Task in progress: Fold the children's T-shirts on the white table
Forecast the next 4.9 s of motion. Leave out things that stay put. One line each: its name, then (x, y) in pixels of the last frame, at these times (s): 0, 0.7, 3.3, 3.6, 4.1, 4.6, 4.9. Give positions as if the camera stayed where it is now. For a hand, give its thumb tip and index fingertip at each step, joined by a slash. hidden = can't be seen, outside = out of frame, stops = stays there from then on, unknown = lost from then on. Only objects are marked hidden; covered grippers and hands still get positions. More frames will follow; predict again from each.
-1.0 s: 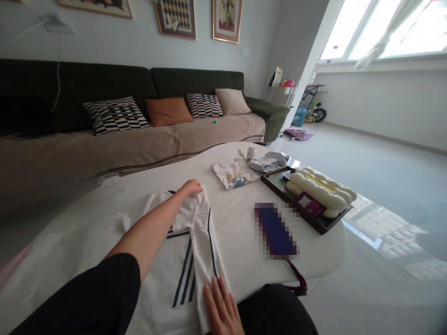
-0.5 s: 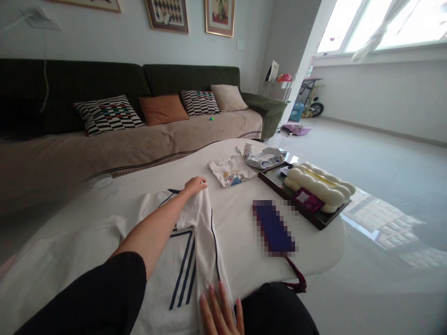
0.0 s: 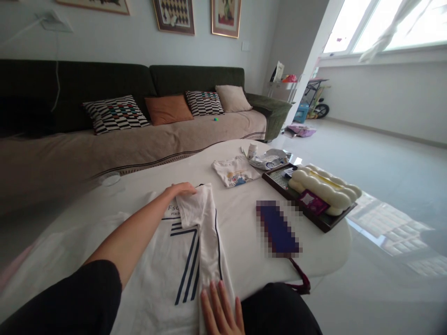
white number 7 jersey with navy trim: (182, 256) (172, 264) (188, 263) (181, 266) (179, 263) (175, 269) (175, 272)
right hand: (201, 330)/(203, 295) outside/(198, 299) unknown

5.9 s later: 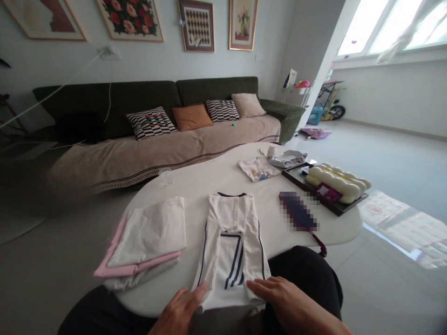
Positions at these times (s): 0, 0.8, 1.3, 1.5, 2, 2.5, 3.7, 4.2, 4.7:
white number 7 jersey with navy trim: (232, 249) (232, 222) (234, 218) (233, 219) (230, 227) (228, 231) (225, 218) (232, 223) (230, 230)
left hand: (186, 315)/(211, 290) (212, 202)/(212, 201) (214, 200)/(213, 201) (212, 213)/(211, 215) (203, 230)/(202, 230) (222, 223)/(215, 208) (211, 250)/(220, 246) (206, 222)/(210, 216) (258, 261)/(254, 250)
right hand: (274, 305)/(247, 292) (252, 202)/(250, 199) (256, 202)/(259, 199) (259, 220)/(258, 222) (259, 228)/(258, 225) (237, 219)/(238, 206) (264, 218)/(256, 217) (208, 260)/(205, 250) (259, 219)/(249, 215)

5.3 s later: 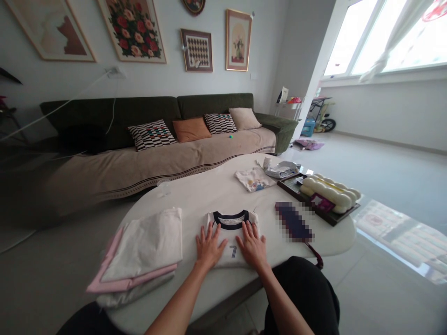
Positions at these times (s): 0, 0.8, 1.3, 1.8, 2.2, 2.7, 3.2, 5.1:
white number 7 jersey with navy trim: (231, 240) (231, 248) (241, 226) (254, 176) stops
white T-shirt with pink print: (147, 242) (147, 242) (147, 242) (147, 242) (147, 242) (147, 244) (150, 232) (209, 227)
left hand: (225, 241)/(220, 226) (216, 253)/(213, 245) (226, 224)/(219, 213) unknown
right hand: (240, 237)/(243, 223) (256, 241)/(255, 238) (266, 217)/(257, 208) (269, 176)/(269, 166) (247, 202)/(249, 195) (184, 257)/(184, 251) (186, 215)/(185, 216) unknown

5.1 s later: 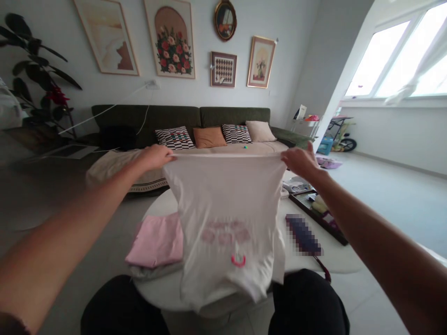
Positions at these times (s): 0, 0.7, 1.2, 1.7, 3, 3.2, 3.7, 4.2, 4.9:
white T-shirt with pink print: (227, 223) (232, 220) (232, 223) (232, 223) (232, 243) (232, 246) (236, 238) (234, 232) (234, 232)
left hand: (179, 150)/(164, 158) (187, 252)/(198, 241) (191, 263)/(196, 251) (192, 263)/(196, 252) (195, 297)/(201, 296) (216, 251)/(220, 248) (228, 233)/(225, 221) stops

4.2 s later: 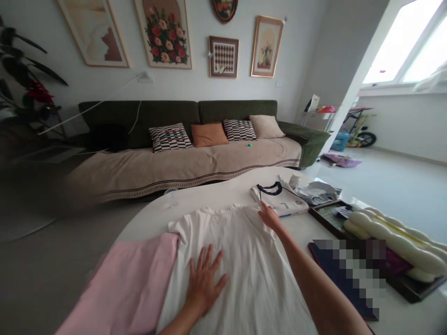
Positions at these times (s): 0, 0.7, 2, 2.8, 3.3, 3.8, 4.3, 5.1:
white T-shirt with pink print: (234, 270) (234, 272) (238, 272) (235, 298) (234, 292) stops
pink and grey T-shirt stack: (126, 287) (126, 287) (126, 287) (126, 287) (126, 287) (126, 287) (126, 287) (105, 287)
left hand: (225, 275)/(222, 252) (226, 276)/(222, 251) (226, 277)/(222, 251) (220, 283)/(217, 257) unknown
right hand: (261, 212)/(259, 205) (254, 223)/(252, 216) (252, 247)/(253, 230) (241, 296)/(247, 269) unknown

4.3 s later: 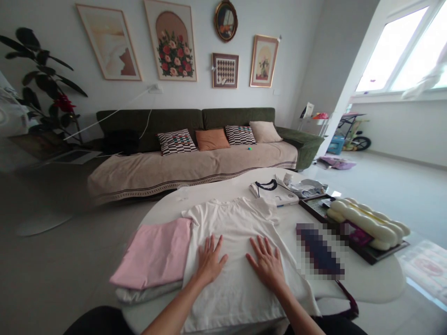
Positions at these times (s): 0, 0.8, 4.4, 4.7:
white T-shirt with pink print: (237, 259) (237, 259) (253, 258) (249, 259)
pink and grey T-shirt stack: (154, 254) (142, 250) stops
left hand: (224, 254)/(221, 237) (187, 228)/(188, 227) (228, 223)/(226, 215) (230, 222)/(228, 213)

